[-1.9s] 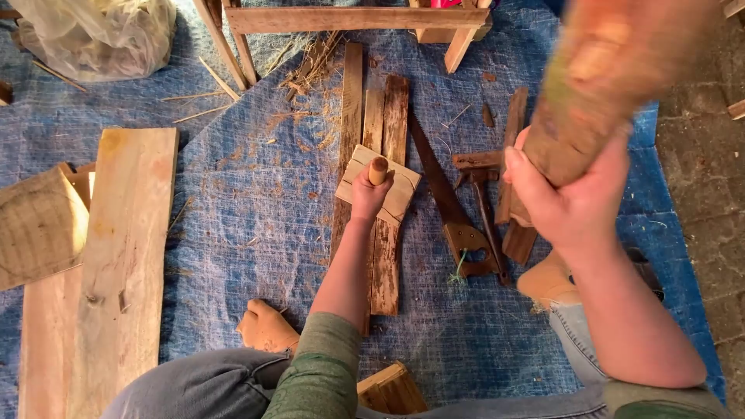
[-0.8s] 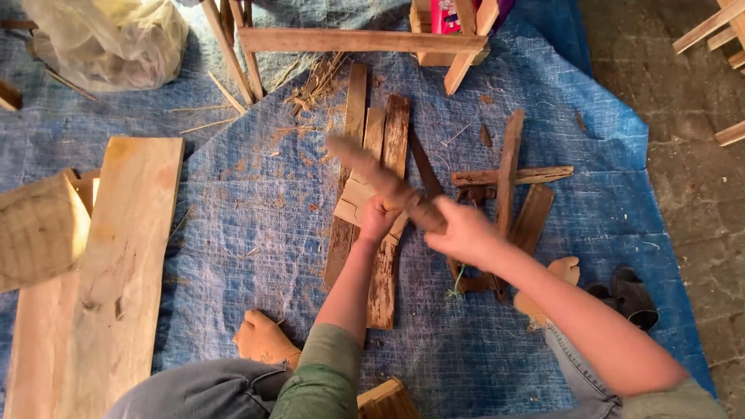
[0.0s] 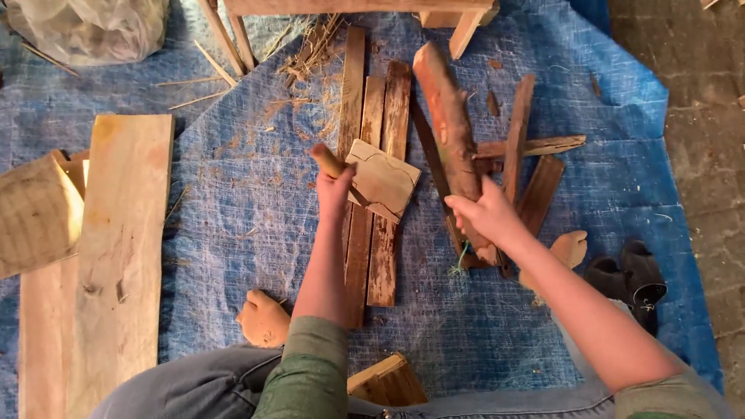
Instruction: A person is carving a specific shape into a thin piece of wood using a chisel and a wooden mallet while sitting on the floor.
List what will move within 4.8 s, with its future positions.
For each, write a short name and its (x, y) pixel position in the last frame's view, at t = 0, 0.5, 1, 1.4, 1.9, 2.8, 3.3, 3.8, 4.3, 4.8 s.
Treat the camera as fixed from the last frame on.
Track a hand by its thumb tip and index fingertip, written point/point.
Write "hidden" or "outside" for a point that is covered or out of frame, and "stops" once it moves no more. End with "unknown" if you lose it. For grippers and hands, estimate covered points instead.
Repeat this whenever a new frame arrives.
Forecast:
wooden-handled chisel: (342, 178) (319, 178) (336, 166) (354, 173) (364, 180) (294, 202) (262, 216) stops
rough log mallet: (456, 151) (407, 201) (406, 202) (406, 155) (389, 134) (427, 191) (405, 216) stops
thin wood piece with carved outline: (381, 180) (381, 180) (381, 180) (381, 180) (381, 180) (381, 180) (381, 180) (350, 184) (353, 171) (430, 133)
left hand: (356, 165)/(348, 168) (329, 158)/(324, 166) (351, 156)/(348, 166) (374, 167)/(368, 178) (381, 176)/(375, 185) (266, 186)/(276, 197) (231, 220)/(243, 224) (331, 202)/(312, 207) (356, 205)/(346, 204) (397, 164)/(387, 149)
right hand: (448, 197)/(456, 200) (424, 246)/(431, 243) (417, 252)/(426, 243) (426, 217)/(435, 210) (429, 216)/(441, 187) (414, 236)/(429, 235) (387, 236)/(395, 221) (384, 199)/(400, 197) (379, 203)/(394, 197) (415, 191)/(421, 176)

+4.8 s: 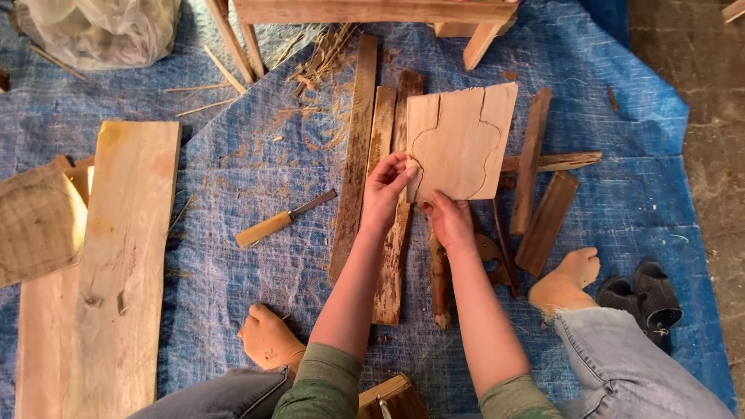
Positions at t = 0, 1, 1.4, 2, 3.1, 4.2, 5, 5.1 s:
wooden-handled chisel: (286, 218) (286, 218) (286, 218) (286, 212) (361, 164) (355, 159) (385, 154) (388, 154)
thin wood piece with carved outline: (459, 144) (477, 160) (408, 186) (397, 203) (409, 183) stops
left hand: (417, 169)/(407, 153) (418, 164)/(419, 164) (289, 189)/(270, 197) (278, 204)/(230, 230) (344, 134)/(343, 146) (308, 127)/(328, 122) (353, 130)/(372, 142) (358, 130)/(375, 143)
right hand: (432, 194)/(440, 179) (439, 199)/(444, 189) (399, 223)/(401, 221) (394, 240)/(395, 256) (424, 216)/(420, 225) stops

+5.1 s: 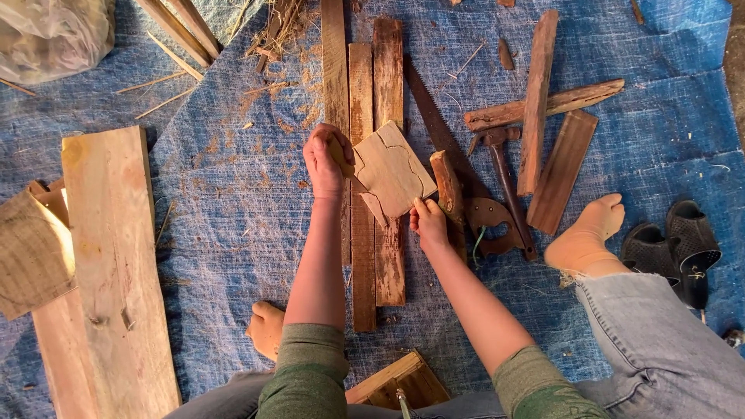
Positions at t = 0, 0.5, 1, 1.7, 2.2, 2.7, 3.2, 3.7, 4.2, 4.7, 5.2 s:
wooden-handled chisel: (345, 164) (352, 158) (347, 158) (354, 159) (350, 168) (355, 171) (363, 169) (361, 166) (398, 188) (348, 176) (364, 172)
rough log mallet: (452, 211) (452, 211) (452, 207) (473, 142) (407, 151) (399, 136) (397, 98) (435, 119) (426, 203) (423, 203) (425, 198)
thin wood piece with carved outline: (392, 172) (395, 170) (388, 208) stops
left hand: (312, 136)/(341, 142) (340, 125)/(360, 144) (366, 142)/(360, 154) (376, 156)/(370, 164) (369, 167)/(363, 172) (374, 170)/(368, 176) (381, 172)/(374, 174) (379, 169)/(374, 172) (423, 197)/(414, 185) (368, 167)/(364, 176) (384, 173)/(379, 177)
right hand: (417, 197)/(414, 207) (419, 194)/(416, 205) (441, 211)/(463, 201) (431, 215)/(478, 169) (415, 214)/(426, 165) (427, 209)/(432, 165) (414, 191)/(435, 151) (424, 207)/(456, 158) (426, 233)/(437, 208) (426, 232)/(435, 206) (419, 235)/(430, 214)

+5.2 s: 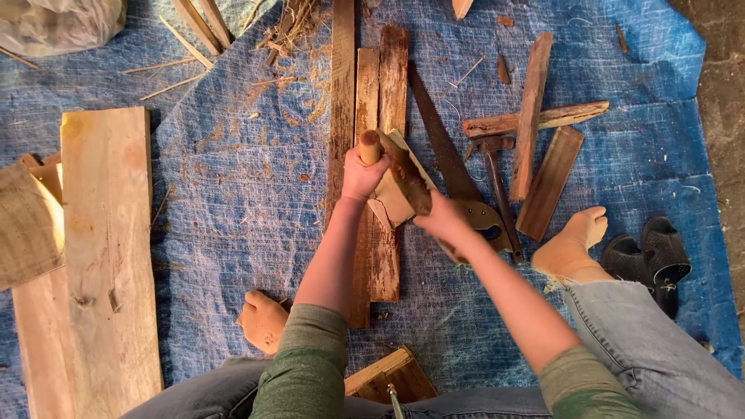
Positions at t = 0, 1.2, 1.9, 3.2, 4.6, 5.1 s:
wooden-handled chisel: (369, 154) (376, 165) (312, 174) (371, 175) (367, 187) (376, 187)
rough log mallet: (418, 194) (432, 126) (420, 207) (424, 203) (558, 136) (609, 159)
left hand: (388, 156)/(384, 159) (394, 169)/(384, 173) (297, 144)/(309, 156) (394, 173)/(382, 184) (388, 188)/(381, 193) (392, 192)/(387, 190)
right hand: (416, 221)/(426, 203) (447, 187)/(475, 156) (416, 233)/(425, 218) (421, 228)/(430, 215) (474, 194)/(546, 135) (517, 199)/(603, 141)

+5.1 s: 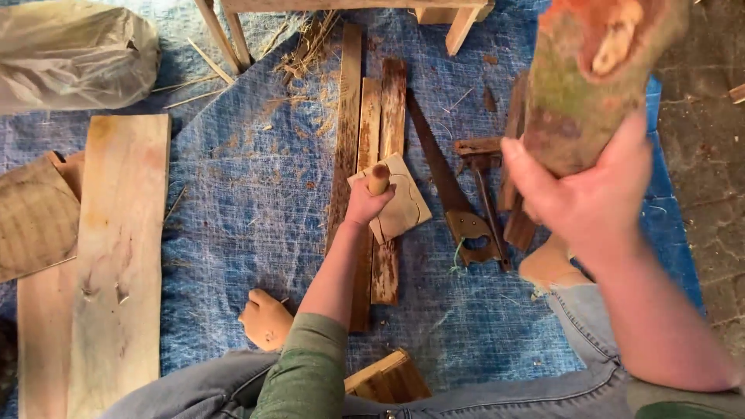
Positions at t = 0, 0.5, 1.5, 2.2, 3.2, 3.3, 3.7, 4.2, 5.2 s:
wooden-handled chisel: (377, 184) (353, 177) (347, 173) (345, 179) (366, 182) (369, 182) (375, 181) (377, 184) (374, 189)
rough log mallet: (582, 105) (424, 170) (407, 217) (410, 217) (400, 182) (395, 152) (410, 172) (412, 176) (411, 167)
left hand: (392, 189)/(387, 187) (375, 178)/(368, 179) (365, 157)/(363, 173) (361, 166)/(357, 170) (385, 178)/(380, 181) (386, 180)/(379, 183) (392, 179)/(384, 183) (393, 185)/(386, 189) (395, 184)/(387, 187)
right hand: (516, 145)/(578, 90) (420, 209)/(438, 189) (407, 238)/(417, 223) (409, 240)/(419, 223) (425, 220)/(435, 193) (420, 209)/(442, 176) (438, 213)/(447, 179) (437, 222)/(446, 184) (443, 211)/(461, 182)

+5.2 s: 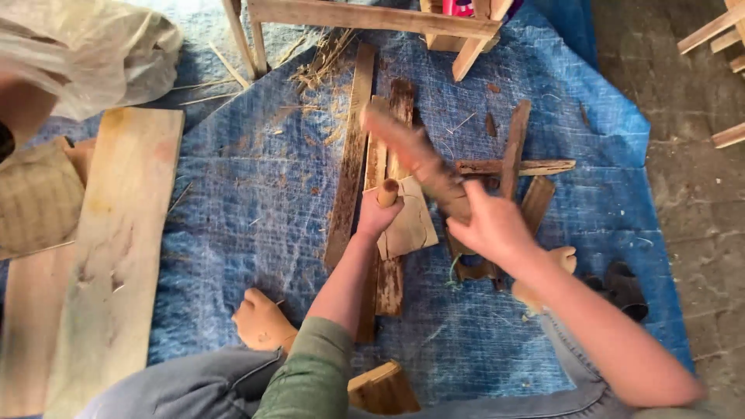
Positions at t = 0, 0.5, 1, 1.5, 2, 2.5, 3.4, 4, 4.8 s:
wooden-handled chisel: (387, 197) (388, 193) (392, 193) (349, 190) (317, 173) (368, 204) (354, 166) (350, 162) (421, 76)
rough log mallet: (431, 175) (421, 191) (422, 192) (419, 220) (414, 222) (416, 217) (416, 220) (426, 223) (440, 224)
thin wood piece with carved outline: (405, 219) (405, 219) (405, 219) (405, 219) (408, 204) (411, 201) (402, 187) (398, 188) (413, 195)
left hand: (407, 194)/(399, 196) (411, 194)/(403, 195) (407, 199)/(402, 192) (364, 183)/(359, 185) (327, 154)/(322, 162) (381, 214)/(375, 215) (357, 144)/(356, 155) (365, 146)/(359, 150) (447, 102)/(419, 71)
right hand: (458, 218)/(477, 193) (443, 226)/(461, 200) (431, 238)/(451, 214) (419, 246)/(431, 234) (403, 243)/(423, 235) (405, 238)/(422, 229) (404, 238)/(411, 235) (413, 239)/(433, 231) (407, 229)/(409, 235)

